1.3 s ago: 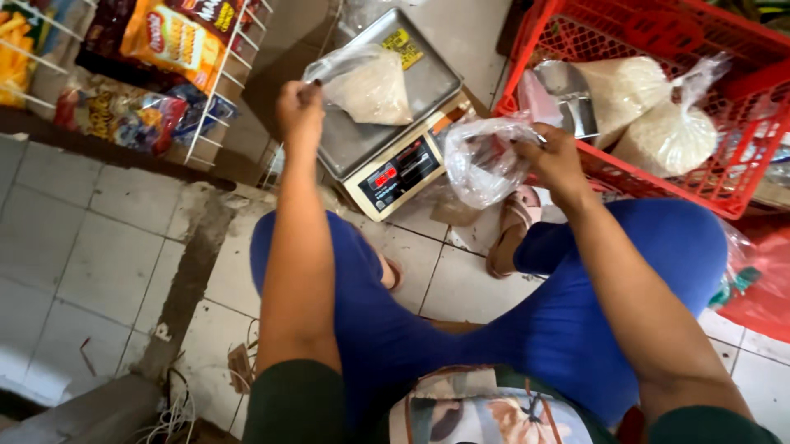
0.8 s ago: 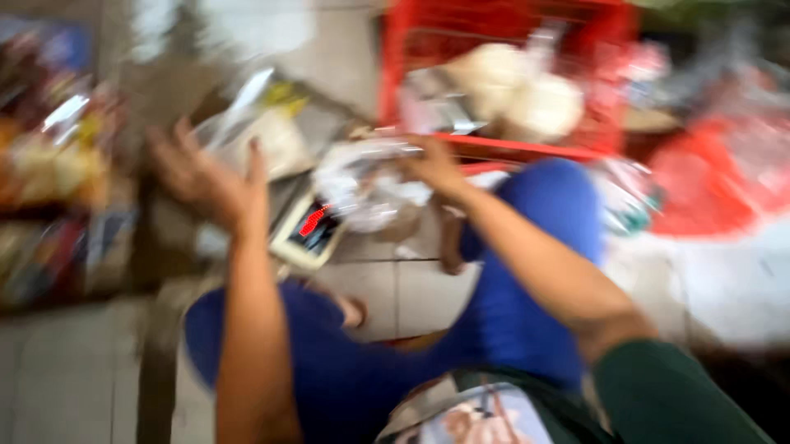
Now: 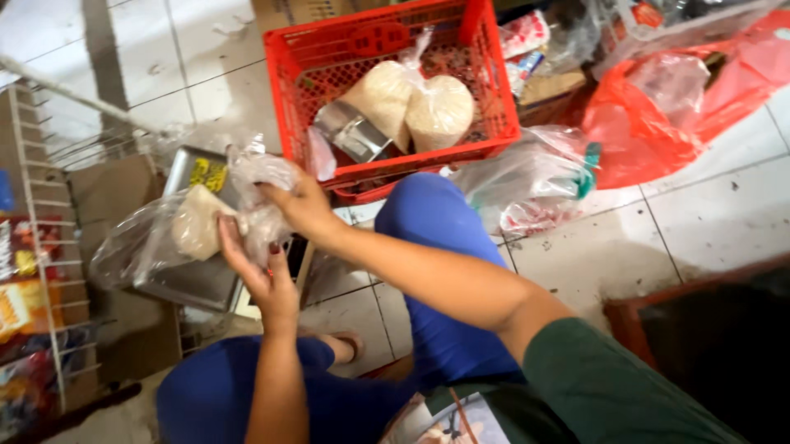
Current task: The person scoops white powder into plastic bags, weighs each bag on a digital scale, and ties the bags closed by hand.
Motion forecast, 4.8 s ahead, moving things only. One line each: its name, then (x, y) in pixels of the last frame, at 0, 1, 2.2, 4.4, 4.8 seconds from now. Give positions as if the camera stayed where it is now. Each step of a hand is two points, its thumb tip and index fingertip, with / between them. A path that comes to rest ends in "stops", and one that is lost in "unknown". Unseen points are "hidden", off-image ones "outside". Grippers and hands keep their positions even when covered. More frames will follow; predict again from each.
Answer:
crumpled empty clear plastic bag: (262, 197) (308, 78) (320, 71) stops
long-necked plastic bag of white powder: (335, 270) (335, 270) (358, 288) (326, 273) (321, 303)
left hand: (272, 245)/(225, 222) (231, 256)/(228, 241) (233, 274)/(239, 263) (302, 224)/(318, 231) (312, 235)/(326, 223)
right hand: (255, 194)/(249, 170) (319, 114)/(316, 66) (380, 278)/(377, 272) (270, 200)/(248, 180) (243, 216)/(248, 228)

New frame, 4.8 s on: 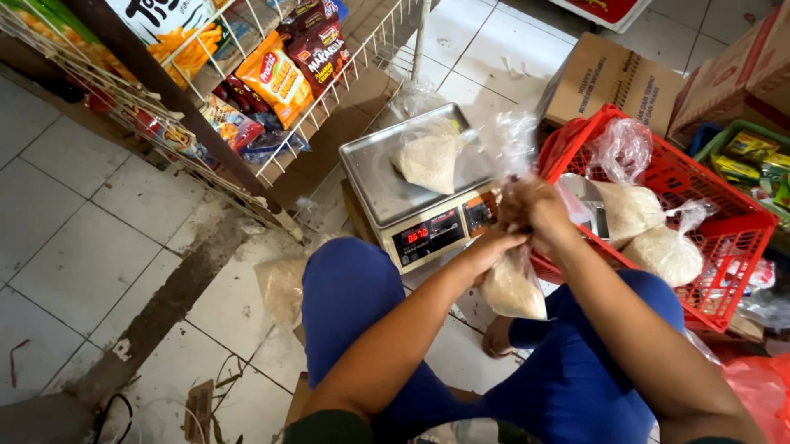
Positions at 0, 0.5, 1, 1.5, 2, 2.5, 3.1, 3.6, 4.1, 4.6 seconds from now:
open plastic bag of white powder: (431, 159) (431, 159) (431, 146) (422, 151) (413, 160) (415, 161) (418, 158) (416, 164) stops
long-necked plastic bag of white powder: (512, 284) (513, 220) (512, 240) (514, 242) (499, 238) (500, 248) (491, 241) (498, 238) (493, 228) (499, 210)
left hand: (528, 236)/(537, 237) (468, 170)/(459, 179) (433, 163)/(432, 171) (442, 177)/(446, 183) (462, 180)/(464, 184) (536, 229)/(534, 205) (489, 190)/(507, 203) (494, 192)/(508, 203) (481, 191)/(496, 196) (473, 181)/(487, 186)
right hand: (517, 181)/(512, 191) (568, 138)/(559, 152) (551, 165)/(558, 189) (537, 175)/(541, 188) (525, 174)/(525, 186) (502, 157)/(505, 163) (437, 152)/(442, 152) (446, 158)/(450, 149) (433, 151)/(423, 114) (484, 140)/(474, 133)

